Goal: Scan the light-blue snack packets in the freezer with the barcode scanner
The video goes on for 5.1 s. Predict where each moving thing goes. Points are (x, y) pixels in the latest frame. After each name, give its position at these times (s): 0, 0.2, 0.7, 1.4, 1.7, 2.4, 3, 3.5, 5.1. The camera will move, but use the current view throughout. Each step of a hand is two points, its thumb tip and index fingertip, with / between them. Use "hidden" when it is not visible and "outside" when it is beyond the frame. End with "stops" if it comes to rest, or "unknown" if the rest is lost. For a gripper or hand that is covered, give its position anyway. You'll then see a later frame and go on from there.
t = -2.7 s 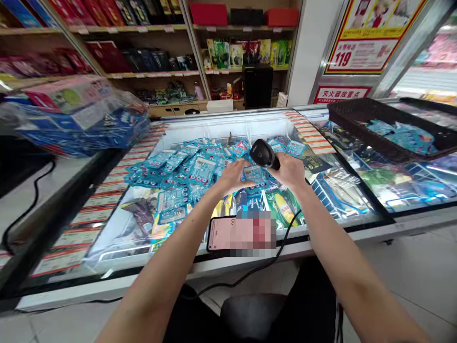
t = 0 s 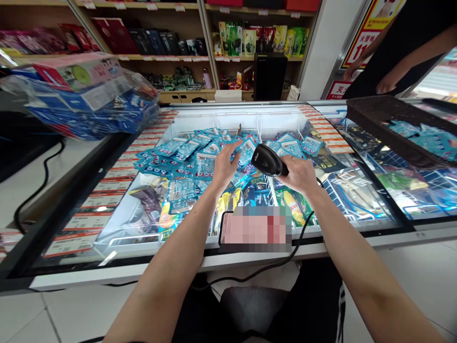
black handheld barcode scanner: (269, 161) (269, 161) (269, 161) (269, 161) (270, 161) (270, 160) (280, 153) (292, 150) (303, 147)
left hand: (241, 154)/(245, 142) (241, 154)/(245, 142) (241, 154)/(245, 143) (241, 154)/(244, 143) (241, 153)/(245, 143) (238, 151)/(242, 141) (243, 156)/(246, 143) (244, 161)/(251, 156) (264, 158)/(258, 154)
right hand: (277, 171)/(279, 162) (277, 171)/(279, 162) (276, 171)/(279, 162) (277, 171)/(279, 162) (277, 171)/(279, 162) (277, 171)/(279, 163) (285, 164)/(291, 156) (297, 162)/(304, 155) (308, 160)/(314, 153)

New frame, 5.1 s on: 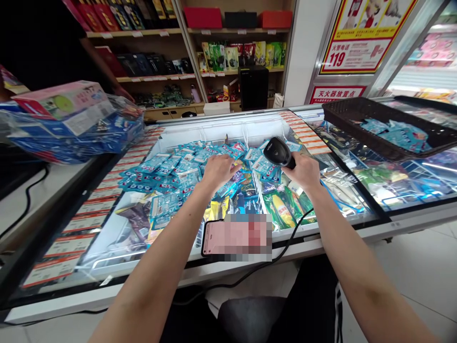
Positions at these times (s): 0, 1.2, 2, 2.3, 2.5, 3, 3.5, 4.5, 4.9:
black handheld barcode scanner: (279, 153) (277, 155) (267, 166) (265, 169) (263, 170) (263, 170) (268, 165) (279, 158) (277, 157)
light-blue snack packet: hidden (241, 166) (228, 157) (228, 157) (228, 156) (228, 156) (221, 153) hidden hidden
left hand: (243, 166)/(238, 164) (243, 164)/(238, 159) (224, 156)/(219, 154) (224, 156)/(219, 152) (225, 157)/(219, 152) (225, 156)/(219, 152) (220, 154)/(213, 149) (226, 171)/(237, 168) (240, 168)/(244, 165)
right hand: (284, 165)/(290, 158) (283, 167)/(289, 159) (275, 176)/(276, 167) (273, 178)/(274, 169) (271, 179)/(273, 170) (272, 179)/(273, 170) (275, 175)/(277, 167) (286, 170)/(291, 162) (285, 168)/(290, 161)

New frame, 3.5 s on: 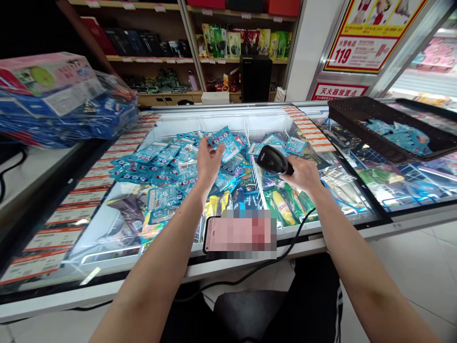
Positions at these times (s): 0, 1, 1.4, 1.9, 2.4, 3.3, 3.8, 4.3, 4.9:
black handheld barcode scanner: (274, 161) (286, 154) (284, 153) (285, 157) (284, 157) (282, 160) (278, 163) (276, 164) (275, 166)
light-blue snack packet: hidden hidden hidden hidden (254, 162) (236, 158) (241, 155) stops
left hand: (226, 146)/(216, 140) (230, 164)/(241, 162) (245, 162)/(249, 159) (255, 154)/(261, 148) (260, 169)/(259, 155) (233, 157)/(228, 148) (237, 159)/(232, 149) stops
right hand: (282, 172)/(283, 163) (292, 166)/(297, 159) (291, 164)/(297, 157) (291, 168)/(295, 161) (291, 168)/(294, 160) (289, 169)/(292, 162) (286, 173)/(288, 164) (285, 174)/(285, 165) (284, 176)/(285, 167)

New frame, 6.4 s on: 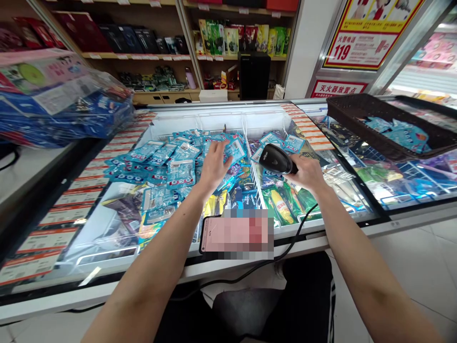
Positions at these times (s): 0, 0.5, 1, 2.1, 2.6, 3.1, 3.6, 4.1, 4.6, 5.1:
black handheld barcode scanner: (278, 160) (281, 156) (283, 154) (294, 144) (293, 145) (291, 146) (280, 155) (278, 157) stops
light-blue snack packet: hidden hidden hidden (265, 147) (264, 147) (258, 143) (252, 149) (247, 145) stops
left hand: (232, 157)/(230, 142) (227, 158)/(236, 152) (228, 160)/(238, 149) (272, 148)/(260, 154) (273, 152)/(256, 153) (253, 147)/(248, 148) (244, 152)/(244, 145) (237, 147)/(237, 141) stops
right hand: (284, 171)/(287, 162) (287, 167)/(292, 160) (288, 165)/(293, 158) (297, 157)/(304, 152) (297, 158)/(303, 152) (295, 159)/(302, 153) (287, 165)/(291, 159) (286, 168)/(288, 158) stops

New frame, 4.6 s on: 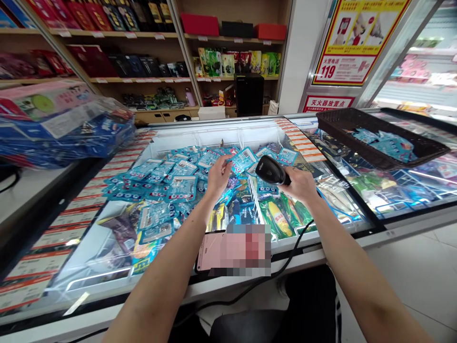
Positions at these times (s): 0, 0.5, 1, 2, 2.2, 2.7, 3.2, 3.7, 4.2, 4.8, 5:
black handheld barcode scanner: (272, 171) (272, 171) (271, 172) (271, 172) (275, 169) (284, 163) (284, 163) (282, 164) (279, 166) (275, 167) (273, 169)
light-blue snack packet: (243, 161) (242, 161) (243, 161) (236, 158) (234, 159) (230, 164) hidden hidden hidden hidden hidden
light-blue snack packet: (268, 187) (268, 187) (268, 187) (268, 187) (268, 187) (268, 187) (268, 187) (268, 187) (263, 177) (249, 162) (245, 162)
left hand: (233, 163)/(234, 157) (233, 163)/(235, 157) (233, 164)/(235, 156) (228, 162)/(228, 155) (225, 161)/(226, 154) (221, 166)/(227, 159) (252, 183)/(244, 182) (265, 190)/(253, 180) (260, 184)/(253, 175) (243, 169)/(237, 160) (240, 167)/(233, 158)
right hand: (280, 181)/(282, 173) (279, 182)/(281, 173) (278, 182)/(281, 173) (279, 182)/(281, 174) (282, 180)/(286, 172) (289, 175)/(295, 168) (288, 175)/(294, 167) (288, 175)/(293, 169) (285, 177)/(290, 171) (282, 178)/(286, 170) (280, 180)/(283, 171)

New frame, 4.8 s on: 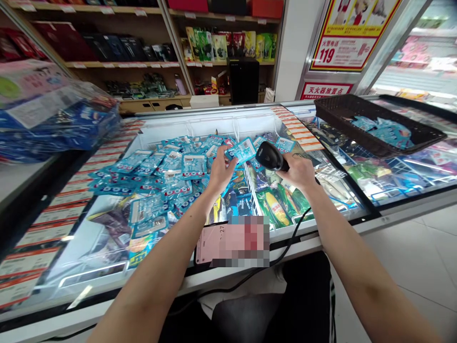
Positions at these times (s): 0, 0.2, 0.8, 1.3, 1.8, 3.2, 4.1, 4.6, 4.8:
light-blue snack packet: hidden hidden hidden hidden hidden (248, 166) (244, 157) (241, 152) (241, 152)
left hand: (238, 159)/(232, 149) (234, 158)/(227, 148) (234, 159)/(229, 149) (234, 159)/(229, 149) (234, 159)/(229, 149) (253, 175)/(248, 162) (243, 162)/(238, 163) (240, 162)/(233, 151) (237, 160)/(233, 148)

